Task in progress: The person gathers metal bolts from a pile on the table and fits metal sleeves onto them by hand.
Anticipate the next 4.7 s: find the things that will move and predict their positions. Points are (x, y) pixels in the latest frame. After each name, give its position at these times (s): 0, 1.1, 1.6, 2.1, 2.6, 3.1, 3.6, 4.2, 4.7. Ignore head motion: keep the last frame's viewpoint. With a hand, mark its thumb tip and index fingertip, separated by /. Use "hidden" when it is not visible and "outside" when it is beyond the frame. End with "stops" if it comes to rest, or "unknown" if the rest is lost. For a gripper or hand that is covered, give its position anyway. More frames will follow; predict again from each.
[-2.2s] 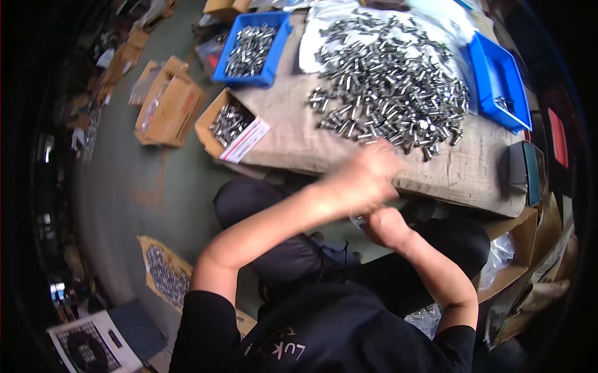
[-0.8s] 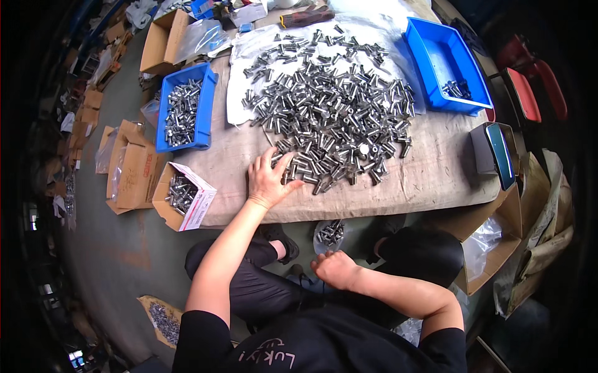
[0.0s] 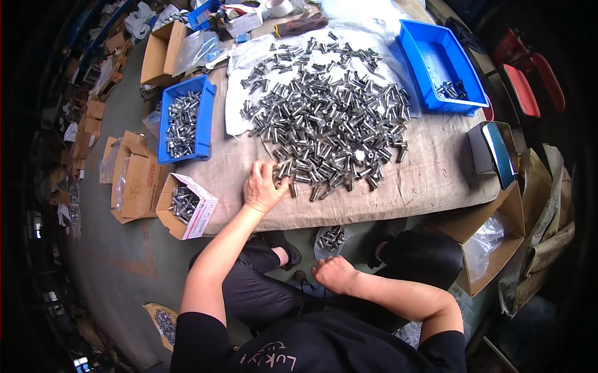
handful of metal bolts: (278, 173) (273, 153) (284, 231) (292, 274) (298, 270) (283, 270) (290, 269) (288, 269) (293, 266)
left hand: (284, 179)/(273, 165) (262, 138)/(266, 136) (266, 207)/(289, 213) (268, 258)/(296, 262) (272, 252)/(298, 251) (271, 252)/(288, 238) (272, 253)/(294, 244) (275, 257)/(287, 239) (295, 275)/(293, 237)
right hand: (322, 276)/(321, 271) (323, 274)/(322, 269) (311, 233)/(310, 209) (289, 280)/(282, 262) (296, 271)/(293, 255) (297, 267)/(296, 257) (290, 269)/(298, 265) (293, 278)/(295, 271) (296, 268)/(293, 260)

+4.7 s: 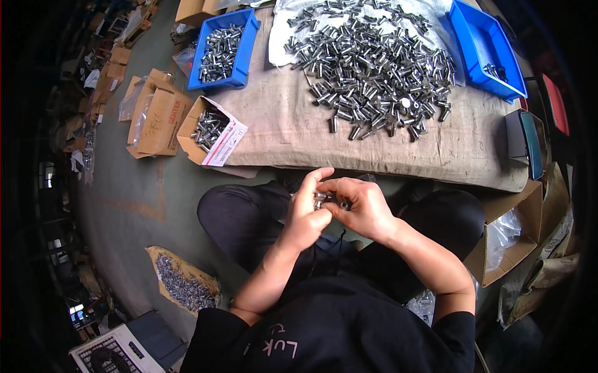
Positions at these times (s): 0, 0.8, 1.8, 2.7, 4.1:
handful of metal bolts: (326, 200) (309, 208) (318, 212) (352, 191) (330, 196)
left hand: (325, 211)/(330, 168) (300, 178)/(318, 171) (311, 189)/(316, 160) (307, 184)/(321, 172) (330, 181)/(348, 182)
right hand: (329, 203)/(328, 193) (353, 180)/(349, 182) (329, 216)/(322, 207) (347, 186)/(342, 180) (318, 214)/(321, 203)

